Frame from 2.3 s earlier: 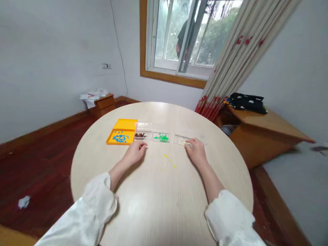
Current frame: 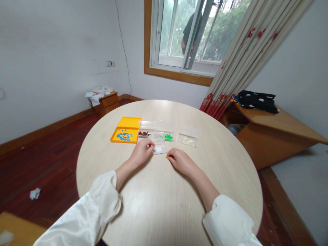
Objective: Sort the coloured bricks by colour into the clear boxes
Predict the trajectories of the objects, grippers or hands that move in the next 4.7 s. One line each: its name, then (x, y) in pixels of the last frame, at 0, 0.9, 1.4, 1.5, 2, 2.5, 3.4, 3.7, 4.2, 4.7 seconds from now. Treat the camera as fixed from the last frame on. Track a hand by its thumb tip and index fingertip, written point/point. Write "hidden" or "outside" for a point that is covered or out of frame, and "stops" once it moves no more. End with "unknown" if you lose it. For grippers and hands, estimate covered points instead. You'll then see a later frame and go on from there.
left hand: (153, 146)/(154, 148) (158, 155)/(157, 156) (158, 155)/(158, 155) (158, 155)/(158, 154) (159, 154)/(160, 154) (163, 156)/(165, 157) (165, 151)/(161, 149) (160, 144)/(157, 147) (154, 141)/(152, 145) (157, 147)/(160, 146)
right hand: (169, 157)/(166, 160) (170, 147)/(168, 149) (173, 147)/(169, 147) (171, 151)/(168, 153) (167, 157)/(166, 160) (170, 149)/(167, 150) (167, 146)/(165, 146) (176, 139)/(174, 146) (171, 146)/(169, 147) (172, 160)/(174, 162)

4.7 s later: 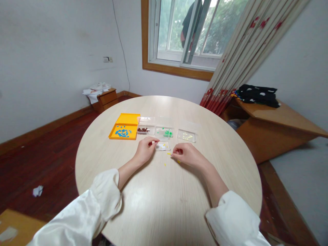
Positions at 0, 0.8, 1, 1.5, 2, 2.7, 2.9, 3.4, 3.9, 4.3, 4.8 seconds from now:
small yellow brick: (165, 165) (166, 163) (166, 163) (166, 162) (167, 161) (160, 143) (160, 143) hidden hidden hidden hidden
small yellow brick: (179, 162) (179, 162) (179, 162) (179, 162) (179, 162) (179, 162) (179, 162) (179, 162) (179, 162) (176, 162) (173, 153)
small yellow brick: (168, 154) (168, 154) (168, 154) (168, 154) (168, 154) (168, 154) (168, 154) (169, 155) (167, 152) (160, 141) hidden
left hand: (156, 143)/(160, 142) (167, 167)/(168, 164) (166, 164)/(167, 166) (165, 162)/(166, 164) (166, 161)/(167, 163) (157, 144)/(160, 144) (156, 144)/(160, 143) (168, 156)/(170, 155) (168, 154)/(168, 157) (159, 142)/(160, 143) (156, 142)/(159, 142)
right hand: (172, 155)/(174, 157) (174, 143)/(172, 145) (174, 142)/(172, 142) (174, 140)/(169, 140) (170, 137)/(166, 134) (173, 152)/(174, 153) (173, 156)/(173, 157) (172, 142)/(171, 144) (173, 152)/(178, 157) (175, 165)/(178, 166) (173, 152)/(173, 155)

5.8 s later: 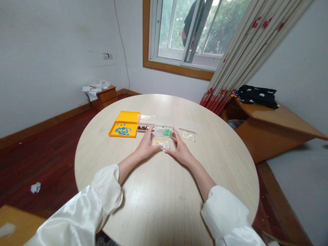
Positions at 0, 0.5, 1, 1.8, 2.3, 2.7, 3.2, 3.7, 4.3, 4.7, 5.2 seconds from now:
small clear box with white label: (162, 143) (162, 144) (161, 144) (161, 143) (161, 147) (165, 162) (164, 160) (161, 145) (163, 144) (162, 147) (159, 148)
clear box of cream bricks: (187, 135) (187, 135) (187, 135) (187, 135) (187, 135) (186, 134) (185, 134) (185, 134) (171, 151) (165, 155) (162, 156)
left hand: (161, 146)/(155, 126) (159, 148)/(158, 144) (160, 147)/(160, 142) (159, 149)/(160, 142) (164, 150)/(160, 145) (166, 168)/(166, 157) (165, 170)/(166, 155) (164, 151)/(162, 139) (164, 150)/(164, 137) (164, 155)/(166, 140) (156, 160)/(165, 141)
right hand: (165, 151)/(173, 127) (166, 149)/(163, 141) (165, 148)/(163, 140) (168, 149)/(161, 147) (165, 148)/(161, 147) (186, 136)/(201, 120) (187, 139)/(187, 129) (185, 139)/(184, 134) (170, 155)/(168, 152) (179, 139)/(178, 138) (163, 136)/(180, 116)

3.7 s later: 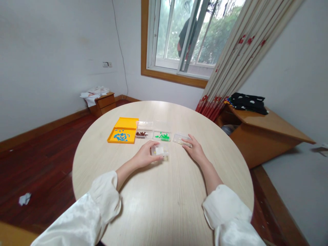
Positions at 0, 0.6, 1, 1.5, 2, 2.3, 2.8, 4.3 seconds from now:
small clear box with white label: (160, 151) (161, 150) (161, 153) (158, 154) (139, 128) (144, 132) (156, 146) (126, 142)
clear box of cream bricks: (182, 139) (169, 157) (164, 161) (161, 162) (141, 134) (146, 138) (157, 150) (130, 148)
clear box of green bricks: (162, 137) (162, 137) (162, 137) (160, 136) (159, 138) (158, 143) (156, 155) (126, 152)
clear box of brown bricks: (144, 135) (144, 135) (144, 135) (144, 135) (144, 135) (144, 135) (144, 135) (138, 152)
left hand: (162, 157)/(160, 144) (163, 155)/(162, 142) (162, 161)/(164, 146) (155, 166)/(164, 147) (145, 135)/(138, 119) (150, 141)/(145, 125) (153, 157)/(159, 140) (129, 156)/(125, 136)
right hand: (182, 145)/(182, 140) (168, 161)/(166, 157) (177, 145)/(176, 144) (161, 142)/(177, 122) (161, 143)/(160, 137) (161, 149)/(159, 142) (160, 160)/(166, 141) (139, 155)/(142, 146)

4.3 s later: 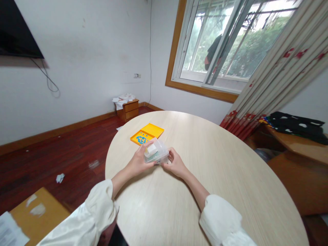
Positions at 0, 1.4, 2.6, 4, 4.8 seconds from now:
small clear box with white label: (153, 149) (156, 153) (151, 157) (191, 145) (193, 145)
clear box of cream bricks: (155, 154) (158, 158) (153, 162) (190, 151) (192, 151)
clear box of green bricks: (155, 159) (158, 161) (154, 166) (193, 154) (194, 155)
clear box of brown bricks: (161, 160) (159, 164) (154, 169) (187, 158) (187, 159)
orange case of blue bricks: (143, 138) (169, 143) (184, 153) (186, 164) (186, 164)
left hand: (154, 162)/(153, 143) (151, 167)/(154, 148) (148, 172)/(149, 151) (186, 160)/(187, 131) (193, 150)/(195, 137)
right hand: (162, 163)/(165, 155) (182, 142)/(185, 134) (184, 163)/(182, 150) (190, 164)/(200, 146) (189, 161)/(195, 148)

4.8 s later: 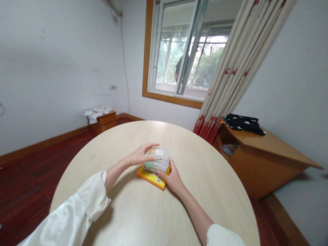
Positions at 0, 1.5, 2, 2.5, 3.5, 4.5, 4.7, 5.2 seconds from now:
small clear box with white label: (158, 154) (159, 154) (158, 154) (167, 152) hidden (207, 149) stops
clear box of cream bricks: (157, 161) (158, 160) (158, 160) (166, 157) hidden (205, 153) stops
clear box of green bricks: (156, 165) (157, 164) (157, 165) (164, 161) hidden (202, 157) stops
clear box of brown bricks: (156, 169) (157, 168) (157, 170) (164, 165) hidden (201, 160) stops
orange case of blue bricks: (153, 176) (156, 175) (156, 176) (162, 170) hidden (199, 164) stops
left hand: (157, 160)/(161, 146) (151, 177)/(149, 150) (154, 172)/(155, 156) (143, 157)/(142, 159) (138, 159)/(130, 164) unknown
right hand: (157, 171)/(164, 156) (159, 174)/(160, 158) (158, 184)/(171, 154) (165, 179)/(181, 153) unknown

